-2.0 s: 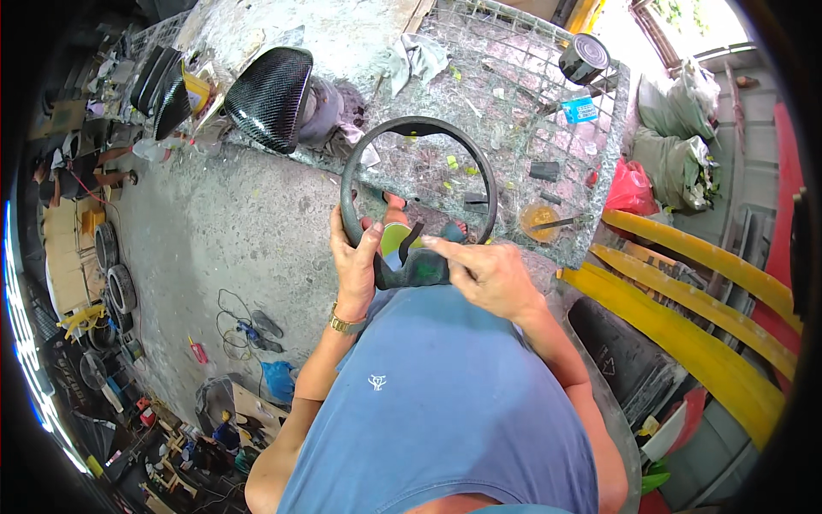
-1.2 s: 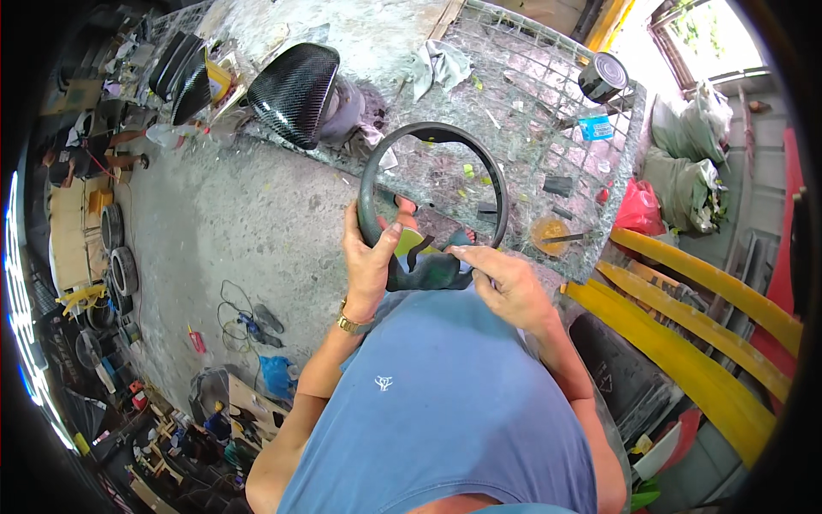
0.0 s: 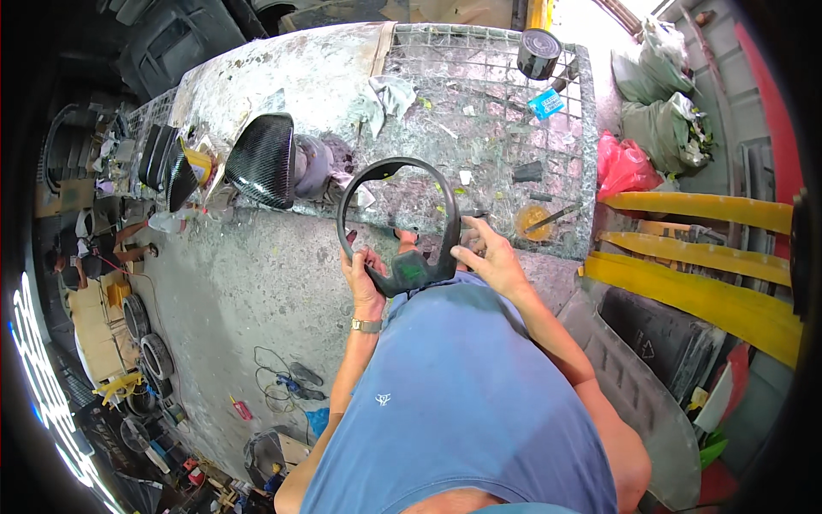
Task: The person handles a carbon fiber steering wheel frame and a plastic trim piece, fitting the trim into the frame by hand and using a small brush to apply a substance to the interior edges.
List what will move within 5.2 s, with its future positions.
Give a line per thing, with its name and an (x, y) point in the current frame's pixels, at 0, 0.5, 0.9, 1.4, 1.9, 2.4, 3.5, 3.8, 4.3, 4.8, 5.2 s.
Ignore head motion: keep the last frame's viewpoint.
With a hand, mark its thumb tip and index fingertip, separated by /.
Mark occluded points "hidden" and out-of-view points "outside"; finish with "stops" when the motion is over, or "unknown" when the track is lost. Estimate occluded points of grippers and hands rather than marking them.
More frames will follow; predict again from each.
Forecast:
black ring-shaped frame: (399, 226) (408, 241) (409, 247) (398, 197) (379, 224) (390, 261) (436, 236) (431, 221) (426, 221) (437, 228) (433, 217)
left hand: (365, 246)/(356, 231) (368, 255)/(369, 246) (368, 257)/(371, 266) (366, 233)/(352, 216) (351, 256)/(340, 240) (350, 281)/(350, 271) (397, 273)/(365, 258) (463, 281)/(442, 244) (468, 277)/(459, 260) (480, 285)/(471, 269) (468, 277)/(463, 258)
right hand: (456, 254)/(467, 217) (456, 245)/(486, 194) (511, 236)/(508, 237) (458, 241)/(462, 190) (452, 259)/(440, 207) (454, 297)/(451, 248) (511, 235)/(496, 225) (506, 226)/(488, 214) (530, 256)/(517, 241) (490, 249)/(498, 215) (535, 247)/(534, 231)

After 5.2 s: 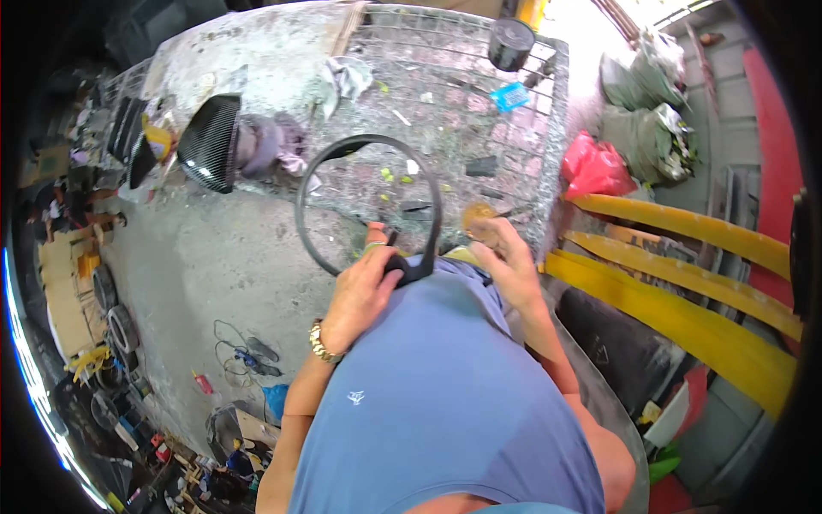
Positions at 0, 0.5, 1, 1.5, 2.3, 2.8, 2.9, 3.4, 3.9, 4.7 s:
black ring-shaped frame: (369, 209) (381, 218) (379, 217) (381, 218) (386, 218) stops
thin metal blade applicator: (502, 213) (499, 222) (499, 242) (539, 235) (509, 253) (501, 252) (501, 252) (501, 250) (502, 256) (495, 255)
left hand: (399, 274)/(395, 255) (402, 272)/(394, 250) (400, 272)/(392, 251) (407, 276)/(402, 253) (420, 285)/(415, 261) stops
right hand: (474, 250)/(477, 233) (503, 218)/(504, 211) (498, 244)/(499, 236) (553, 229)/(547, 229) (532, 243)/(520, 241) (519, 242)/(509, 241) (519, 243)/(508, 241) (517, 241)/(507, 240) (513, 250)/(506, 245) (501, 252)/(497, 249)

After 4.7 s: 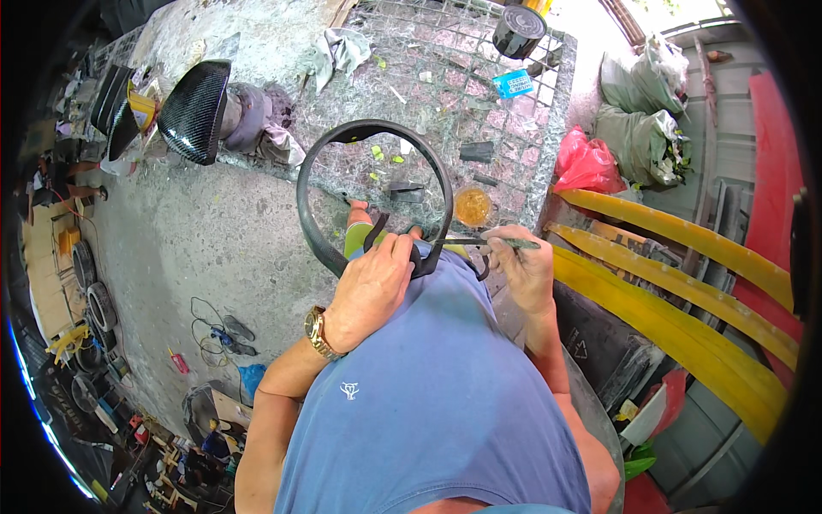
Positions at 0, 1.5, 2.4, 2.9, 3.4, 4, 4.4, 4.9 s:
thin metal blade applicator: (488, 242) (467, 235) (484, 242) (493, 236) (491, 236) (492, 232) stops
right hand: (495, 238)/(491, 235) (471, 253)/(471, 246) (483, 248)/(482, 237) (490, 241)/(492, 231) (486, 239)/(485, 228) (497, 236)/(492, 226) stops

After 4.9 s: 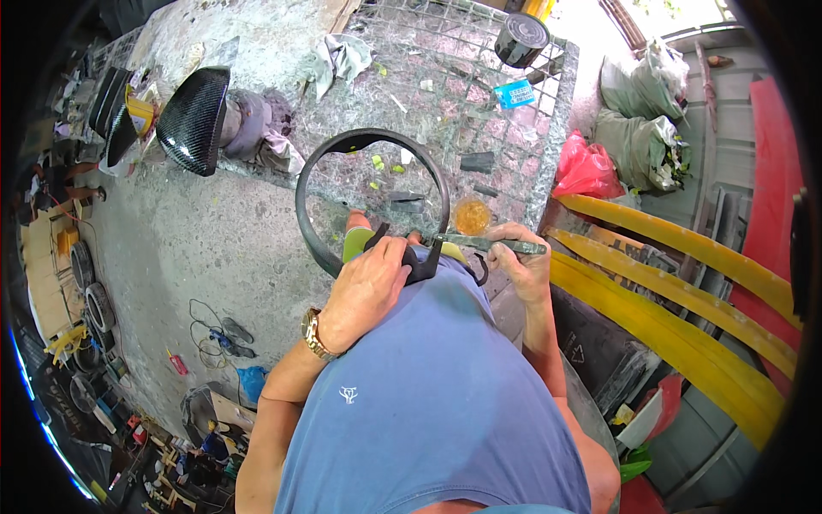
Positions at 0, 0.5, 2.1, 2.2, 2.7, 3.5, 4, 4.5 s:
black ring-shaped frame: (372, 206) hidden (386, 193) stops
thin metal blade applicator: (491, 243) (496, 237) (495, 233) (509, 231) (523, 247) (499, 256) stops
right hand: (494, 246)/(490, 236) (501, 238)/(495, 229) (493, 236)/(493, 228) (508, 232)/(507, 227) (547, 247)/(539, 241) (506, 254)/(500, 248) stops

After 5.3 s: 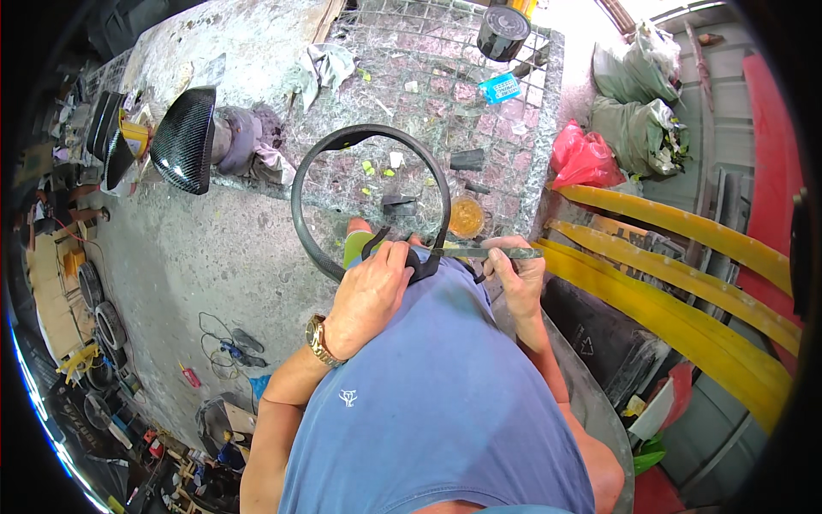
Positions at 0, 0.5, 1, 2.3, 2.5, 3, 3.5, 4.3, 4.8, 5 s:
black ring-shaped frame: (371, 204) (371, 204) hidden (371, 222) (374, 227) (375, 226) (374, 223) (380, 224) stops
thin metal blade applicator: (485, 253) (494, 243) (499, 240) (478, 250) stops
right hand: (494, 250)/(487, 243) (501, 242)/(496, 236) (507, 238)/(500, 232) (493, 258)/(487, 245) (491, 261)/(485, 247) (488, 263)/(481, 250) (489, 262)/(483, 249) stops

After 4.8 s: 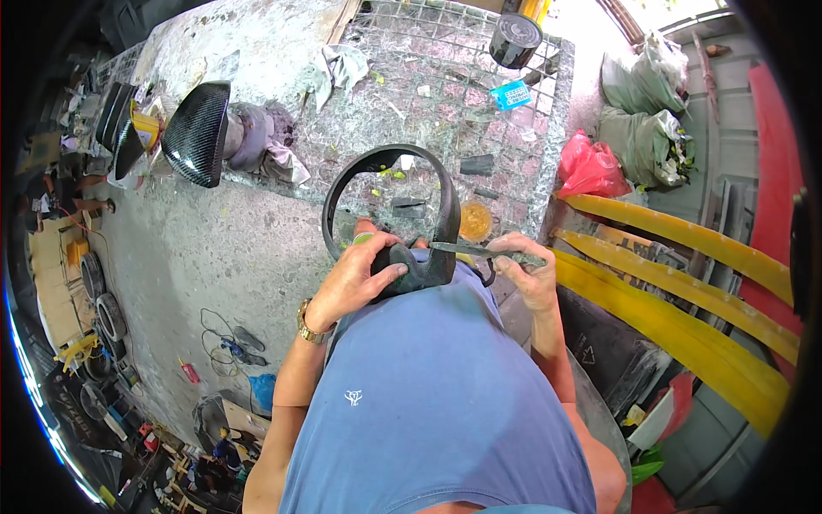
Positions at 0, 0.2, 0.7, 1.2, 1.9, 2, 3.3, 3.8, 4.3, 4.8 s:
black ring-shaped frame: (392, 221) (391, 219) (392, 216) (393, 212) (393, 211) (393, 212) (386, 197) (364, 178) (363, 188) (373, 196)
thin metal blade applicator: (489, 253) (489, 251) (487, 249) (491, 245) (497, 234) (498, 235) (531, 212) (516, 220) (502, 225) (499, 222)
left hand: (404, 268)/(399, 243) (404, 267)/(399, 241) (405, 265)/(401, 237) (407, 263)/(403, 238) (408, 264)/(404, 239) (409, 263)/(404, 237) (406, 257)/(399, 227) (388, 252)/(386, 230) (386, 259)/(386, 241) (389, 265)/(394, 251)
right hand: (499, 263)/(493, 248) (499, 261)/(493, 246) (497, 260)/(493, 245) (500, 254)/(495, 240) (507, 239)/(501, 226) (507, 241)/(501, 228) (535, 216)/(531, 203) (522, 221)/(518, 214) (502, 225)/(501, 220) (501, 216)/(500, 210)

